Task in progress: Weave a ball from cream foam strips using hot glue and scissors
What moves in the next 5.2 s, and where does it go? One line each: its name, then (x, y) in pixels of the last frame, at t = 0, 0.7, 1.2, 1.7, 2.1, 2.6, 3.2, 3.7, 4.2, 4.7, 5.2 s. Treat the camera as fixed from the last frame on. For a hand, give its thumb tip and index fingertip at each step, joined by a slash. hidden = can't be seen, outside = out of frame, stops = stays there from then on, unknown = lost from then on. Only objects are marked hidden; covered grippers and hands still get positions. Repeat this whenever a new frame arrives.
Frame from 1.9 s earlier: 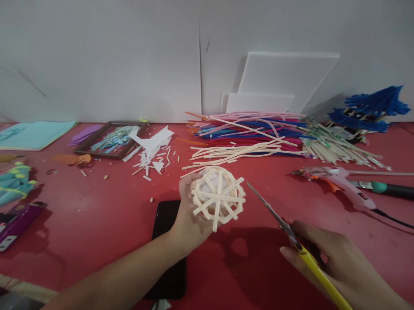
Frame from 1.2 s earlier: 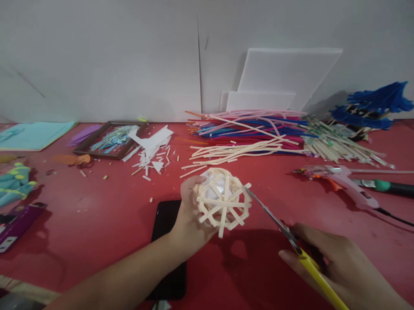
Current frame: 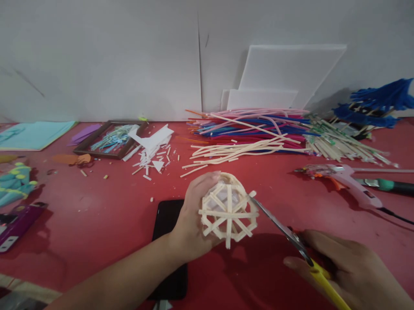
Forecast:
woven cream foam-strip ball frame: (228, 208) (229, 196) (230, 205) (230, 205) (231, 205) (236, 214) (230, 204) (232, 206) (233, 212) (224, 202) (229, 203)
scissors with yellow and red handles: (307, 257) (316, 240) (308, 246) (309, 252) (310, 252) (312, 255) (308, 248) (306, 247) (312, 254) (315, 239) (310, 249)
left hand: (243, 241)/(219, 179) (237, 224)/(217, 178) (241, 234)/(217, 186) (243, 237)/(217, 188) (243, 233)/(218, 189) (248, 249)/(228, 187) (240, 231)/(215, 189) (243, 236)/(219, 191) (246, 250)/(223, 182) (247, 247)/(216, 189) (242, 234)/(215, 187)
right hand: (283, 252)/(312, 269) (294, 237)/(314, 252) (282, 252)/(312, 262) (284, 259)/(316, 268) (285, 253)/(318, 265) (286, 258)/(315, 268) (286, 257)/(313, 265) (282, 256)/(312, 264) (287, 258)/(317, 263) (289, 244)/(312, 251) (288, 258)/(308, 265)

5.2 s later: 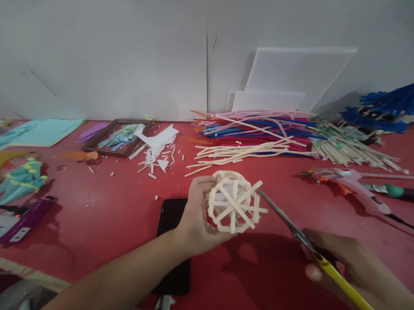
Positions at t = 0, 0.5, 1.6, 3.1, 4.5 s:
scissors with yellow and red handles: (314, 251) (314, 254) (310, 259) (315, 252) (315, 265)
left hand: (245, 233)/(219, 187) (249, 242)/(222, 191) (254, 251)/(216, 180) (252, 244)/(219, 183) (253, 245)/(222, 189)
right hand: (291, 259)/(311, 267) (289, 265)/(321, 272) (286, 266)/(314, 277) (289, 259)/(315, 263) (288, 266)/(319, 279)

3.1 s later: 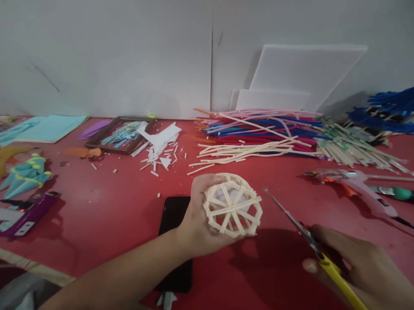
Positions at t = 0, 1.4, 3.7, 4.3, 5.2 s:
scissors with yellow and red handles: (318, 252) (318, 265) (332, 264) (337, 272) (328, 258)
left hand: (255, 243)/(224, 181) (256, 245)/(226, 187) (229, 236)/(232, 184) (230, 241)/(232, 186) unknown
right hand: (292, 259)/(318, 264) (291, 266)/(322, 280) (304, 268)/(331, 272) (303, 266)/(338, 282) (296, 256)/(328, 269)

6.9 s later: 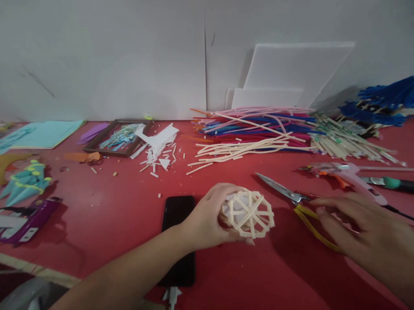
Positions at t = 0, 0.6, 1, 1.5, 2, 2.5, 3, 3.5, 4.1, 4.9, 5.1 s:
woven cream foam-strip ball frame: (249, 214) (259, 213) (263, 213) (255, 219) (255, 219) (256, 215) (256, 209) (258, 213) (260, 218) (255, 244) (254, 244)
left hand: (256, 248)/(244, 192) (251, 236)/(240, 190) (244, 202)/(231, 214) (239, 211)/(231, 221) (241, 214)/(231, 220) (256, 231)/(235, 194) (234, 214)/(230, 186) (256, 246)/(244, 186) (257, 244)/(245, 193) (264, 222)/(239, 229) (265, 222)/(237, 228)
right hand: (311, 207)/(303, 210) (279, 210)/(285, 229) (283, 211)/(282, 227) (274, 213)/(277, 231) (274, 215)/(277, 229) (280, 216)/(278, 207) (277, 228)/(274, 201) (270, 236)/(272, 193) (268, 239)/(268, 199) (261, 222)/(268, 236) (261, 222)/(267, 237)

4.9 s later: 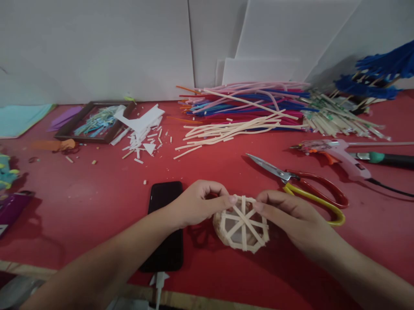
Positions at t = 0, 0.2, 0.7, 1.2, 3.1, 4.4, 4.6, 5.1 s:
woven cream foam-strip ball frame: (242, 224) (241, 224) (235, 198) (235, 203) (222, 179) (239, 180) (237, 179) (236, 179)
left hand: (250, 202)/(226, 211) (252, 202)/(224, 210) (233, 179)/(222, 184) (242, 197)/(228, 181) (225, 189)/(208, 153) (234, 194)/(221, 188) (232, 192)/(217, 181) (226, 196)/(213, 183)
right hand: (249, 202)/(255, 215) (248, 202)/(255, 216) (253, 197)/(255, 205) (251, 197)/(258, 212) (239, 113)/(232, 131) (248, 193)/(240, 191) (243, 196)/(236, 193) (240, 197)/(236, 191)

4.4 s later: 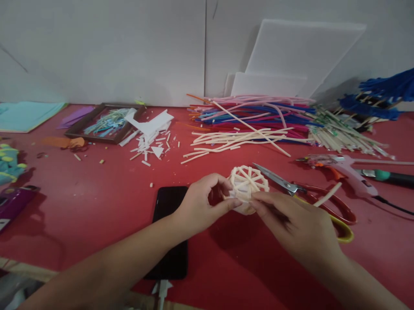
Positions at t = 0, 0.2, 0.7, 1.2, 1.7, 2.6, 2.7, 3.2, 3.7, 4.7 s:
woven cream foam-strip ball frame: (248, 188) (247, 187) (244, 187) (244, 186) (242, 187) (242, 190) (242, 189) (243, 189) (242, 188) (228, 179)
long cream foam strip: (285, 204) (288, 208) (289, 208) (292, 209) (293, 209) (294, 201) (294, 201) (293, 207) (295, 202) (283, 210)
left hand: (244, 202)/(229, 195) (241, 200)/(226, 188) (234, 203)/(221, 190) (240, 203)/(223, 195) (235, 196)/(239, 198) (230, 197)/(236, 204) (229, 197)/(235, 204) (231, 196)/(234, 199) (229, 195)/(233, 202) (224, 193)/(217, 168)
right hand: (258, 201)/(249, 199) (253, 204)/(244, 201) (249, 206)/(244, 199) (252, 204)/(244, 206) (253, 202)/(246, 205) (268, 198)/(263, 201) (268, 198)/(262, 202) (270, 206)/(260, 211) (268, 198)/(256, 197) (284, 204)/(286, 211)

